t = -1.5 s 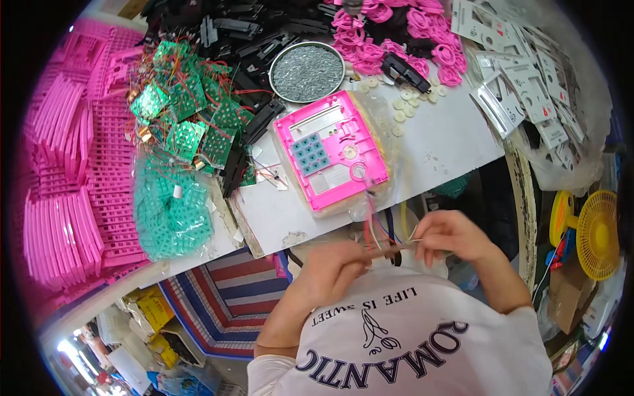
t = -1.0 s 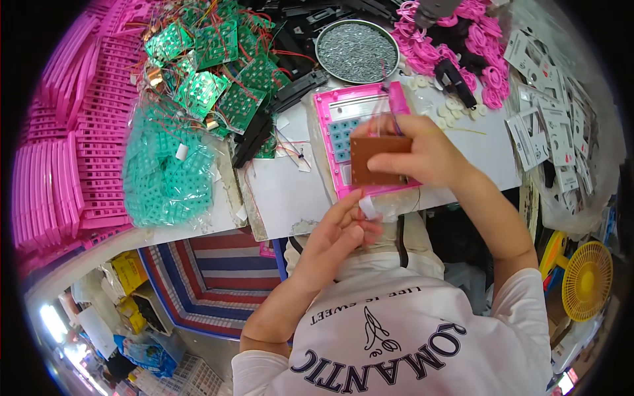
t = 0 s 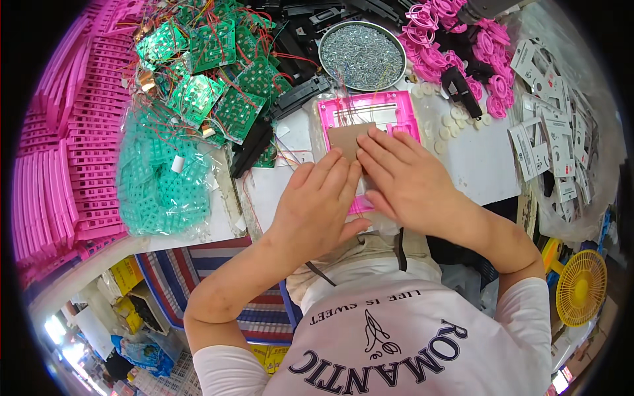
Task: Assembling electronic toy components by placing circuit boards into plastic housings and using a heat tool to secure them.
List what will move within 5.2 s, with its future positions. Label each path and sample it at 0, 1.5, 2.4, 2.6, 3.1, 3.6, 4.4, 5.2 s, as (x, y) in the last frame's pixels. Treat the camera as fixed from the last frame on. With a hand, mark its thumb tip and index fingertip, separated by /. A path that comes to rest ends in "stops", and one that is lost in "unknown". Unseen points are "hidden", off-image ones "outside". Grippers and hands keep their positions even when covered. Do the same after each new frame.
gray electric screwdriver: (490, 6) (556, 107) (537, 87) (534, 94) (486, 88) (474, 96) (517, 118) (492, 149)
left hand: (364, 221)/(355, 165) (387, 134)/(382, 131) (357, 47)/(350, 34) (365, 36)/(355, 32) (364, 36)/(349, 40) (358, 172)/(357, 168) (367, 154)/(366, 150) (364, 42)/(351, 40)
right hand: (373, 193)/(367, 153) (496, 94)/(484, 50) (480, 71)/(478, 47) (467, 79)/(468, 51) (391, 103)/(402, 79) (369, 115)/(386, 95) (429, 138)/(425, 95) (372, 178)/(386, 140)

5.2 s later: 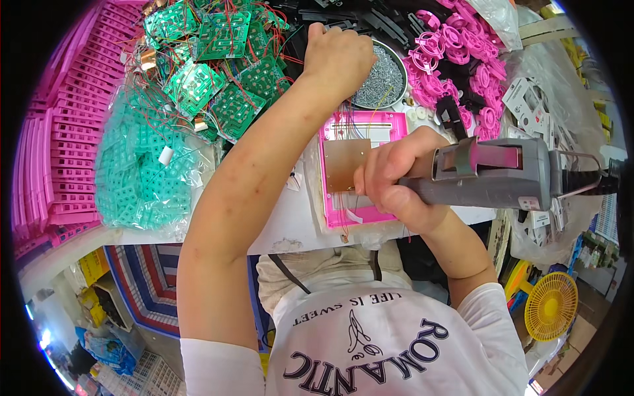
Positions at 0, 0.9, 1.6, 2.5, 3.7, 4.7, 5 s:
gray electric screwdriver: (480, 178) (507, 172) (449, 117) (450, 37) stops
left hand: (368, 58)/(356, 54) (343, 188)/(339, 187) (330, 191)/(330, 183) (310, 220)/(304, 216) (331, 193)/(332, 193) (332, 197)/(333, 195) (345, 201)/(345, 196)
right hand: (374, 196)/(389, 161) (425, 216)/(416, 151) (329, 138)/(348, 118) (372, 208)/(355, 198) (349, 192)/(344, 180) (356, 198)/(357, 187) (362, 207)/(364, 195)

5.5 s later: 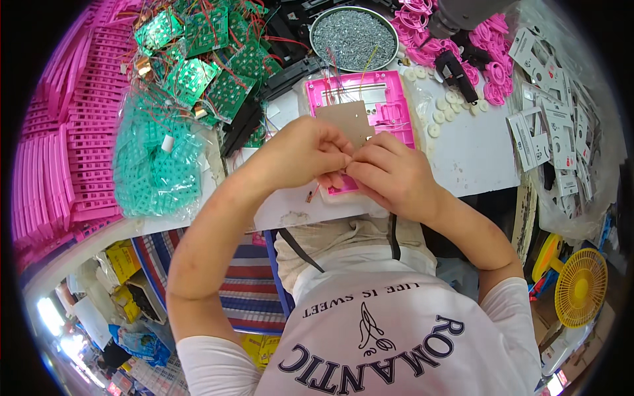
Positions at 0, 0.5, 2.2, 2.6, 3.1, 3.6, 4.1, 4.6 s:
left hand: (348, 160)/(350, 161) (336, 147)/(333, 143) (338, 162)/(337, 155) (335, 163)/(336, 156) (334, 156)/(334, 149) (309, 173)/(300, 156) (318, 183)/(312, 182) (316, 133)/(324, 135)
right hand: (361, 179)/(355, 169) (360, 179)/(352, 170) (365, 182)/(356, 171) (366, 182)/(358, 174) (365, 183)/(357, 176) (379, 184)/(361, 166) (368, 193)/(350, 162) (368, 206)/(341, 165)

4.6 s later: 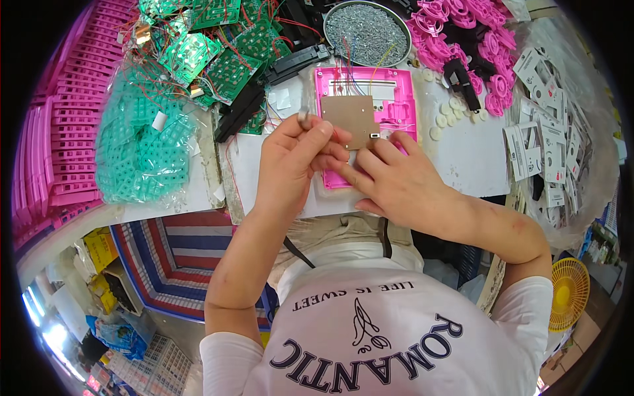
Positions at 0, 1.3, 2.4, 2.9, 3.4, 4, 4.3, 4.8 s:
left hand: (320, 125)/(328, 127) (328, 196)/(343, 162) (382, 218)/(397, 178) (384, 217)/(400, 177) (383, 215)/(398, 177) (386, 210)/(401, 172) (358, 181)/(366, 154) (333, 74)/(317, 67)
right hand: (364, 204)/(341, 161) (406, 189)/(405, 182) (406, 183)/(415, 176) (412, 183)/(414, 175) (409, 178)/(410, 173) (407, 147)/(410, 144) (350, 86)/(362, 84) (358, 132)/(360, 123)

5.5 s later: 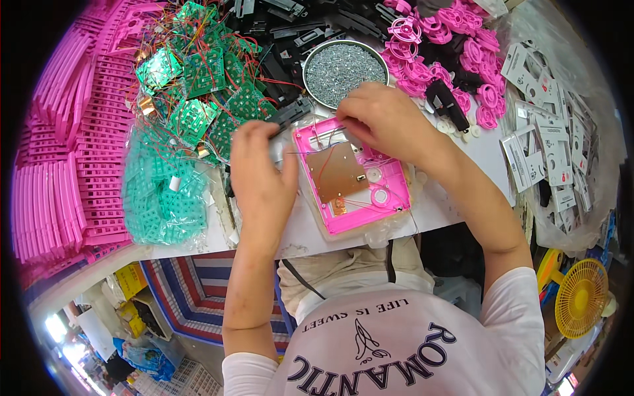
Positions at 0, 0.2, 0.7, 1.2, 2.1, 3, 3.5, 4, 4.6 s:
left hand: (290, 137)/(283, 125) (307, 106)/(294, 106) (334, 135)/(338, 125) (349, 144)/(350, 138) (345, 144)/(345, 137) (351, 146)/(347, 139) (349, 137)/(343, 135) (336, 136)/(336, 126) (343, 181)/(353, 154)
right hand: (348, 121)/(347, 116) (352, 127)/(349, 119) (365, 148)/(362, 141) (378, 172)/(380, 166) (367, 151)/(369, 144) (378, 169)/(369, 154) (376, 171)/(362, 149) (372, 178)/(361, 146) (399, 183)/(384, 160)

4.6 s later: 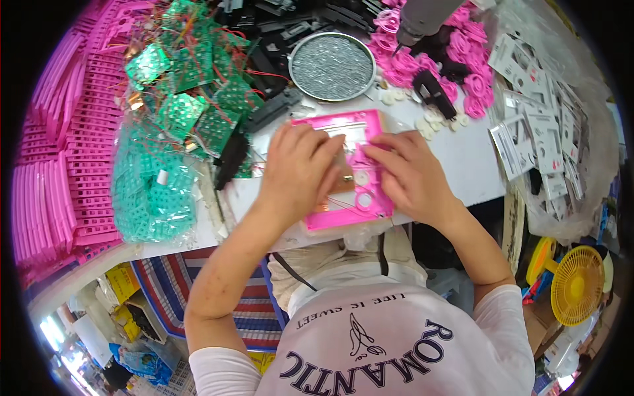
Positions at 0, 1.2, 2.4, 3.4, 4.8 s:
black plastic bracket: (434, 94) (434, 94) (434, 94) (433, 90) (348, 159)
left hand: (332, 170)/(341, 142) (273, 137)/(275, 122) (335, 147)/(331, 136) (326, 158)/(329, 150) (322, 154)/(318, 149)
right hand: (388, 171)/(373, 148) (324, 123)/(329, 118) (350, 142)/(348, 133) (439, 98)/(443, 73) (369, 169)/(356, 134)

